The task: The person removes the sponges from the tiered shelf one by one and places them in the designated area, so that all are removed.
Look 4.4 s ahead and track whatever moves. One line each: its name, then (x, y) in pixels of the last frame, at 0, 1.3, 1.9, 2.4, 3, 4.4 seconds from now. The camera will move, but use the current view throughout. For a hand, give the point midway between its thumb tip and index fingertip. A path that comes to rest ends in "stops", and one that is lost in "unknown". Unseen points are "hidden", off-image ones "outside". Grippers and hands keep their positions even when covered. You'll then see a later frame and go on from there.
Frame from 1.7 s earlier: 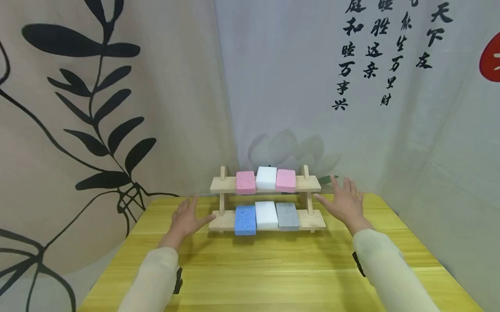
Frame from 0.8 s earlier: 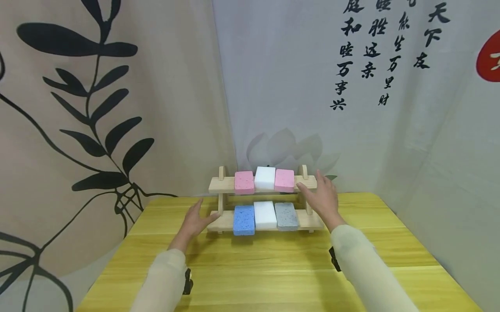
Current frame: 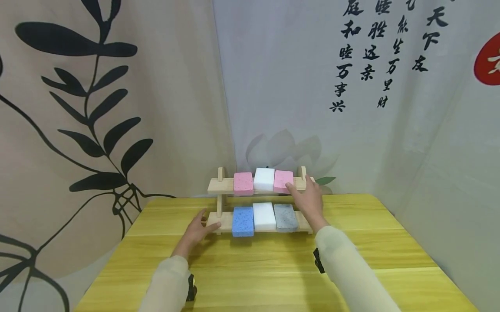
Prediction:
pink sponge: (283, 180) (283, 181) (284, 180) (289, 182) (293, 188) (338, 196)
right hand: (293, 178) (280, 184) (279, 185) (285, 187) (291, 191) (336, 202)

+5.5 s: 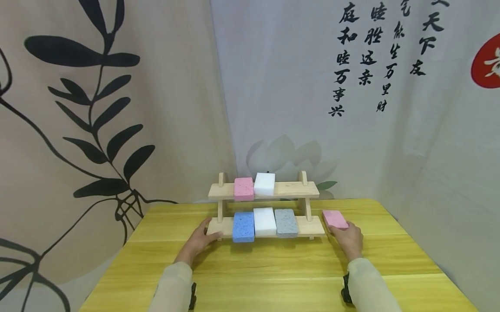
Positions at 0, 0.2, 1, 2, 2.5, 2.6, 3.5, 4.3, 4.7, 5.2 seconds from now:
right hand: (333, 226) (333, 228) (335, 228) (338, 210) (328, 189) (325, 186) (273, 179) (260, 183) stops

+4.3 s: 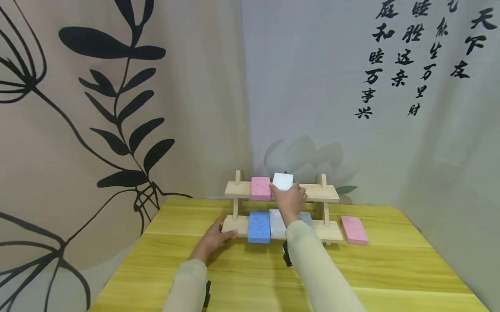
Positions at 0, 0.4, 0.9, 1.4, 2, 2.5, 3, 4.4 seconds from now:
white sponge: (283, 182) (284, 182) (285, 182) (290, 181) (307, 177) (324, 166) (357, 164) (380, 207)
right hand: (278, 184) (278, 186) (279, 187) (285, 187) (303, 183) (320, 172) (355, 169) (378, 212)

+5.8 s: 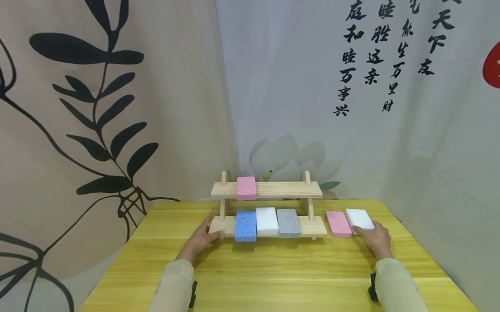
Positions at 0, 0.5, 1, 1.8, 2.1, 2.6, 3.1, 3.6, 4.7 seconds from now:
right hand: (359, 225) (360, 227) (360, 219) (355, 201) (343, 192) (323, 184) (298, 183) (272, 185) (241, 191)

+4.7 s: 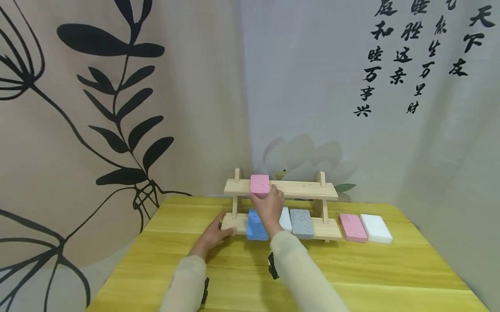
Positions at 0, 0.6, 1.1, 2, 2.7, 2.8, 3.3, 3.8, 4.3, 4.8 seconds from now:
pink sponge: (260, 185) (260, 184) (262, 184) (283, 187) (315, 186) (321, 185) (351, 184) (374, 187) (385, 195) (396, 207)
right hand: (255, 189) (254, 189) (257, 190) (280, 192) (315, 191) (321, 191) (352, 190) (374, 194) (384, 201) (396, 212)

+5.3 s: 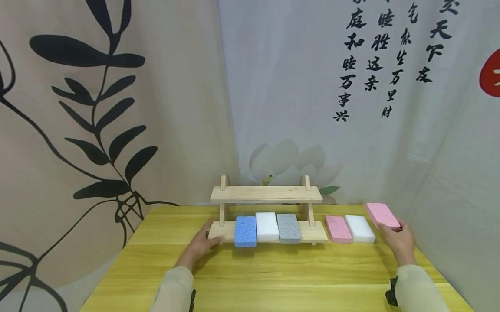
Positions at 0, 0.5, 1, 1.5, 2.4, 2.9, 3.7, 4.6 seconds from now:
pink sponge: (383, 217) (385, 222) (383, 226) (380, 227) stops
right hand: (384, 221) (386, 226) (385, 231) (385, 232) (382, 221) (366, 210) (332, 210) (297, 221)

